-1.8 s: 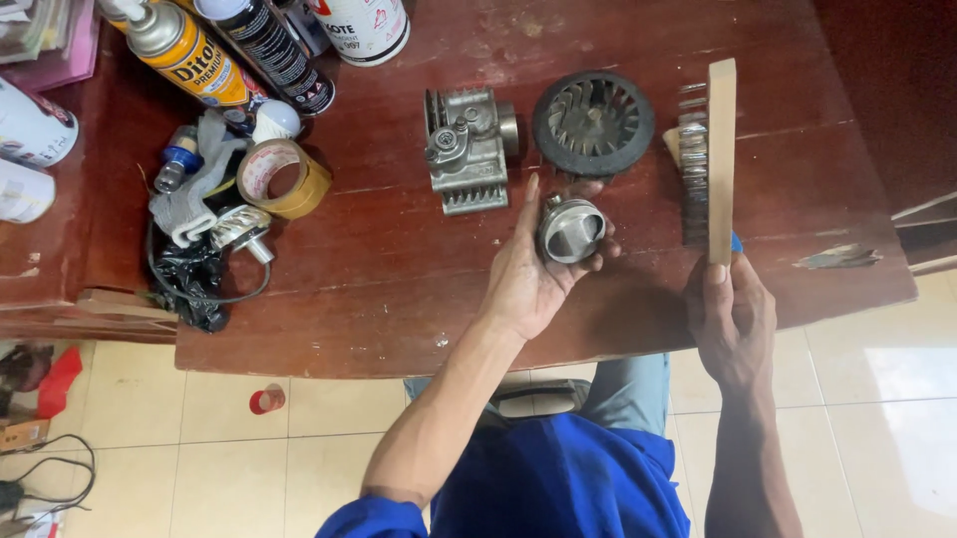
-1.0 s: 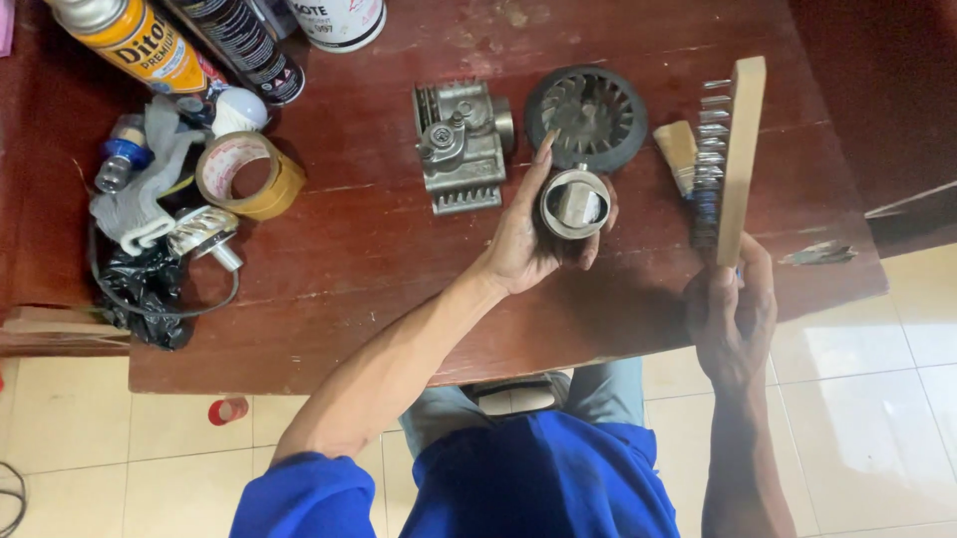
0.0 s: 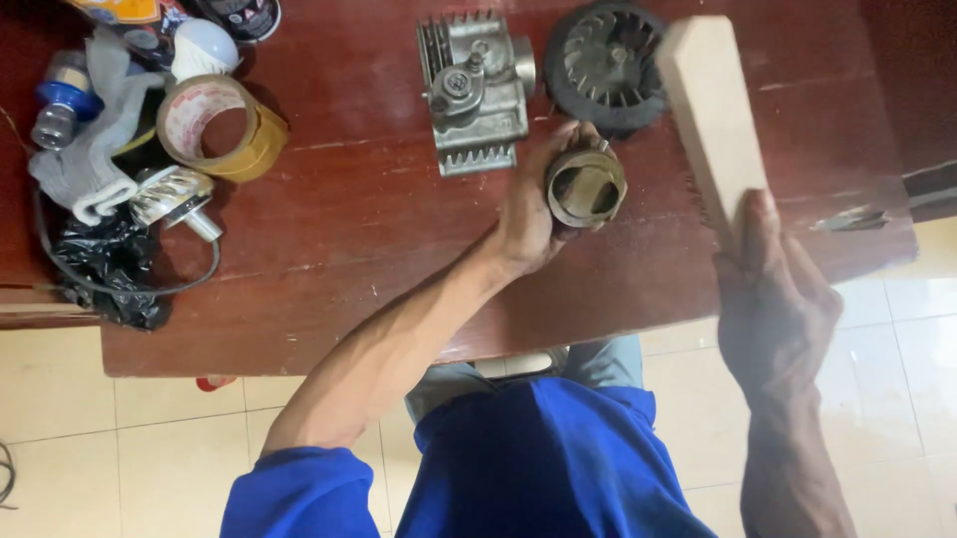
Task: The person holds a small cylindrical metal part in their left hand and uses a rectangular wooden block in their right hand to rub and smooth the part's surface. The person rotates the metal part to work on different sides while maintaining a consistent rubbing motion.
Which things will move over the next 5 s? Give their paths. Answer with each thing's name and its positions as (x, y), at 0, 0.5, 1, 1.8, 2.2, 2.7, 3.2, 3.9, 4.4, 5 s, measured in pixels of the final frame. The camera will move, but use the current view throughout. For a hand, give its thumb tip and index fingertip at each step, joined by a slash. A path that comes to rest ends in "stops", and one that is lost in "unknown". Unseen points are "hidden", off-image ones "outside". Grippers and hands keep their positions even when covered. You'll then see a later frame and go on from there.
small cylindrical metal part: (585, 188) (572, 187) (567, 179) (567, 187) (582, 182) (580, 179) (568, 181) (562, 178) (587, 161) (586, 155)
wooden wire brush: (725, 164) (725, 173) (748, 171) (605, 143) (539, 187) (556, 167) (548, 168) (736, 163) (667, 224) (634, 225)
left hand: (564, 128)/(597, 144) (546, 140)/(581, 130) (543, 143)/(570, 131) (571, 124)/(584, 168) (569, 144)/(626, 133) (568, 139)/(576, 162) (550, 141)/(619, 126) (536, 132)/(575, 114) (557, 129)/(596, 91) (554, 130)/(593, 103)
right hand: (734, 238)/(762, 202) (731, 259)/(756, 211) (700, 257)/(721, 204) (623, 250)/(641, 196) (587, 286)/(579, 247) (590, 276)/(595, 223) (588, 277)/(589, 227) (713, 268)/(712, 239) (672, 299)/(694, 236) (635, 312)/(667, 237)

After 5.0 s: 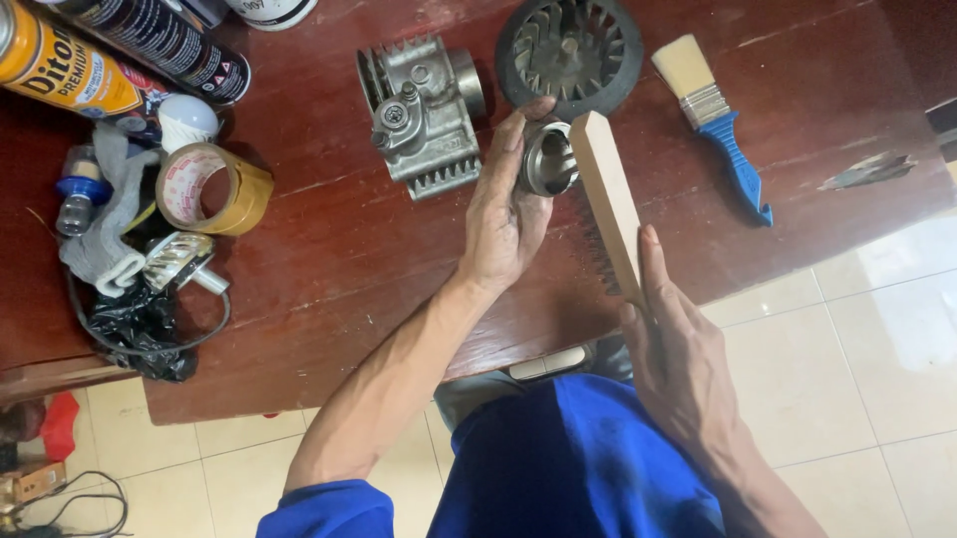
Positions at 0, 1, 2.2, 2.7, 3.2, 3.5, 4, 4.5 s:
wooden wire brush: (615, 221) (620, 208) (594, 220) (593, 217) (595, 219) (596, 224) (588, 221) (595, 208)
left hand: (511, 139)/(546, 105) (544, 176)/(540, 125) (508, 145)/(542, 115) (508, 151)/(531, 117) (546, 188)/(525, 146) (512, 145)/(542, 126) (512, 151)/(525, 113) (522, 155)/(531, 112)
right hand: (629, 312)/(651, 229) (635, 296)/(657, 217) (617, 310)/(638, 234) (613, 306)/(632, 228) (618, 312)/(634, 233) (619, 311)/(633, 234) (613, 309)/(624, 232) (619, 306)/(632, 223)

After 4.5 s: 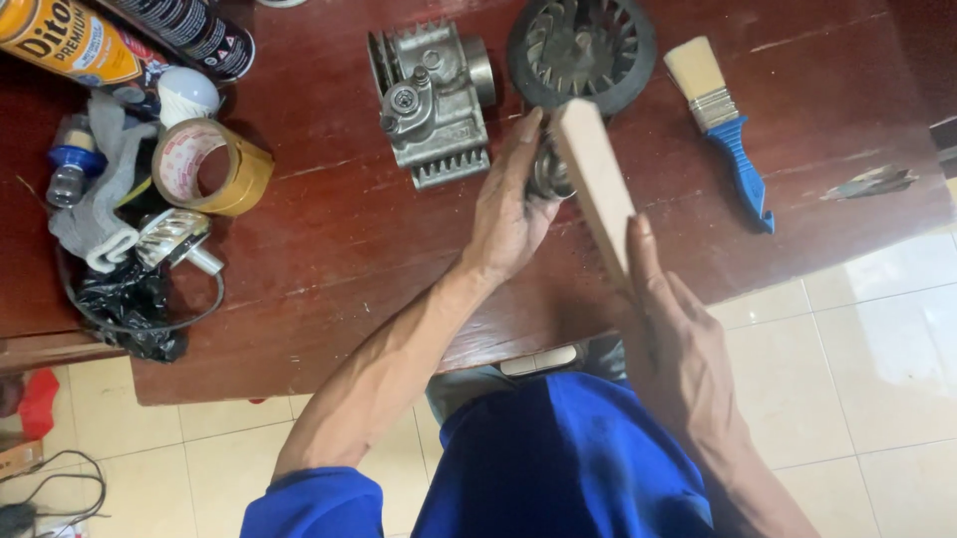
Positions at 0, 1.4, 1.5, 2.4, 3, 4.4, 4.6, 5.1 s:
small cylindrical metal part: (549, 167) (564, 185) (565, 178) (568, 173) (562, 175) (584, 164) (560, 180) (581, 169)
wooden wire brush: (603, 206) (638, 250) (626, 247) (637, 212) (611, 217) (615, 143) (572, 163) (710, 120)
left hand: (530, 150)/(540, 108) (529, 133)/(599, 149) (529, 131)/(603, 146) (547, 130)/(576, 120) (547, 138)/(568, 120) (542, 143)/(576, 133) (536, 145)/(575, 131) (552, 122)/(607, 105)
right hand: (621, 305)/(640, 222) (684, 297)/(680, 245) (664, 290)/(668, 243) (645, 273)/(679, 209) (626, 289)/(653, 218) (625, 245)/(661, 164) (634, 238)/(671, 155) (695, 217)/(732, 139)

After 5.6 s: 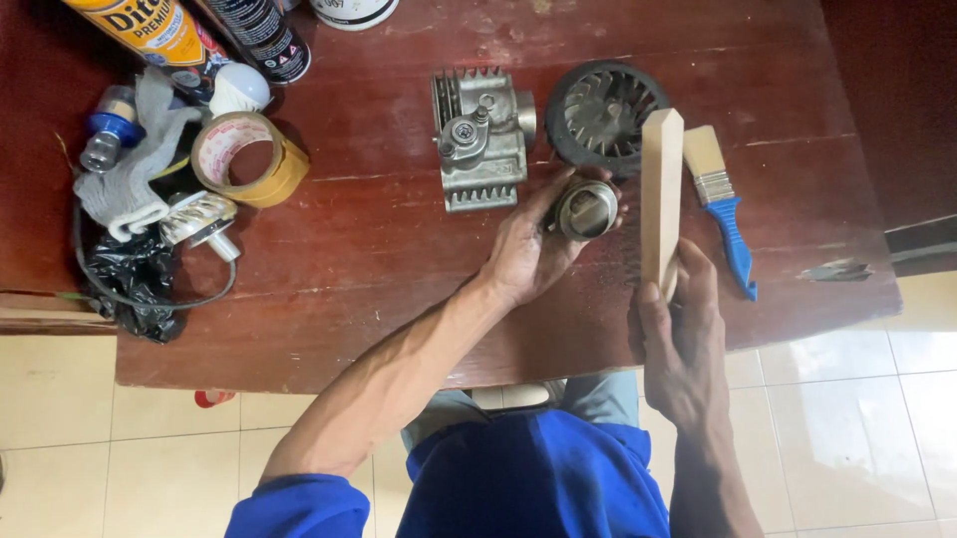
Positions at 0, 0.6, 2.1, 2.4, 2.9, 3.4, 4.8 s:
small cylindrical metal part: (586, 209) (581, 204) (587, 219) (584, 217) (583, 220) (582, 225) (569, 227)
wooden wire brush: (658, 220) (625, 257) (632, 269) (626, 267) (625, 272) (629, 268) (615, 268)
left hand: (585, 188)/(605, 169) (564, 174)/(585, 167) (562, 189)/(601, 188) (565, 188)/(596, 179) (584, 236)/(580, 176) (563, 198)/(595, 185) (565, 214)/(567, 172)
right hand: (652, 283)/(670, 241) (632, 305)/(649, 242) (641, 330)/(655, 263) (638, 330)/(649, 265) (633, 331)/(650, 269) (641, 329)/(653, 267) (620, 323)/(638, 267)

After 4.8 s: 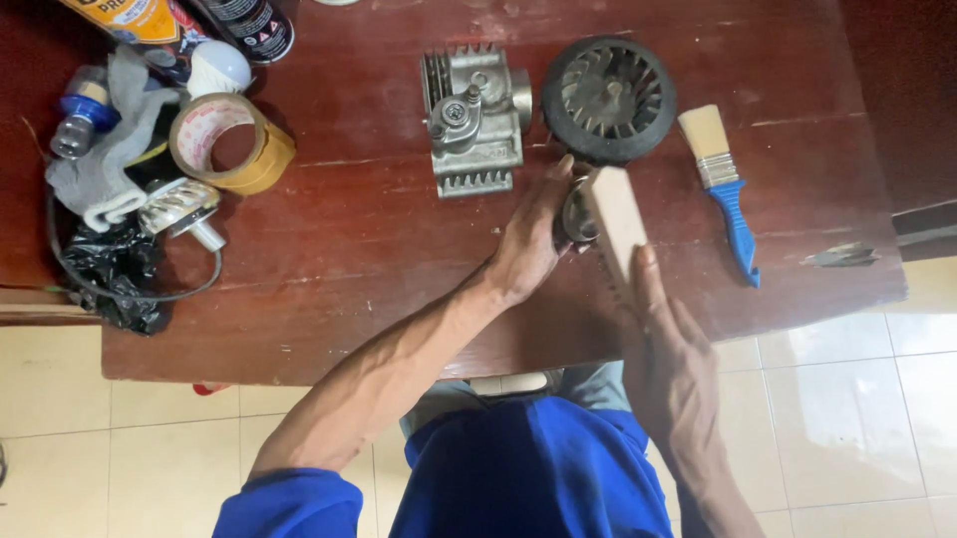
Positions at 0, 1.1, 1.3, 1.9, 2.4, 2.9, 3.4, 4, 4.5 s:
wooden wire brush: (625, 256) (633, 174) (608, 166) (596, 160) (598, 153) (564, 155) (583, 143) (604, 127) (643, 114)
left hand: (573, 200)/(575, 156) (591, 220)/(571, 161) (549, 201)/(572, 153) (562, 198)/(566, 170) (554, 169)/(607, 196) (554, 196)/(557, 165) (540, 196)/(552, 163) (557, 183)/(588, 170) (548, 190)/(559, 170)
right hand: (630, 313)/(649, 255) (633, 261)/(669, 191) (607, 252)/(654, 179) (602, 255)/(644, 187) (598, 249)/(639, 182) (570, 246)/(614, 172) (592, 239)/(632, 171) (601, 230)/(648, 159) (629, 214)/(675, 145)

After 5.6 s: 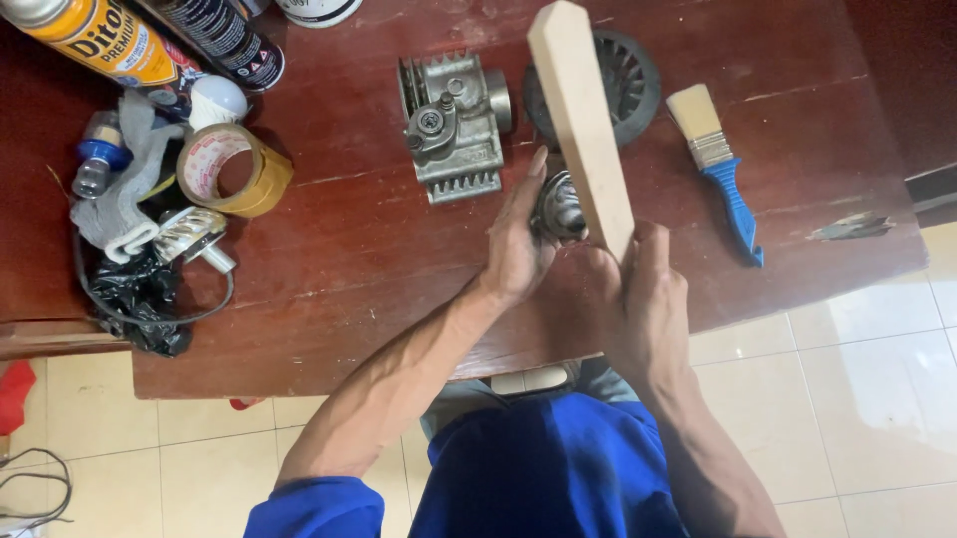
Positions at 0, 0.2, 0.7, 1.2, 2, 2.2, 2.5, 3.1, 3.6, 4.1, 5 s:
small cylindrical metal part: (562, 206) (548, 211) (548, 209) (547, 205) (539, 212) (543, 210) (536, 214) (551, 205) (556, 214) (553, 199) (566, 186)
wooden wire brush: (588, 149) (555, 152) (559, 144) (558, 139) (546, 148) (552, 143) (540, 149) (576, 132) (604, 126) (739, 145) (693, 165)
left hand: (532, 178)/(541, 154) (534, 172)/(574, 155) (523, 172)/(571, 178) (507, 178)/(533, 157) (507, 179)/(538, 155) (514, 181)/(539, 166) (510, 177)/(531, 167) (523, 178)/(540, 153) (528, 179)/(539, 163) (519, 148)/(574, 143) (538, 144)/(591, 122)
right hand: (592, 247)/(621, 230) (563, 250)/(597, 258) (568, 242)/(601, 254) (561, 241)/(605, 245) (553, 252)/(596, 257) (555, 246)/(598, 252) (545, 255)/(593, 261) (572, 222)/(614, 230) (606, 202)/(638, 216) (718, 243)/(677, 270) (691, 264)/(669, 278)

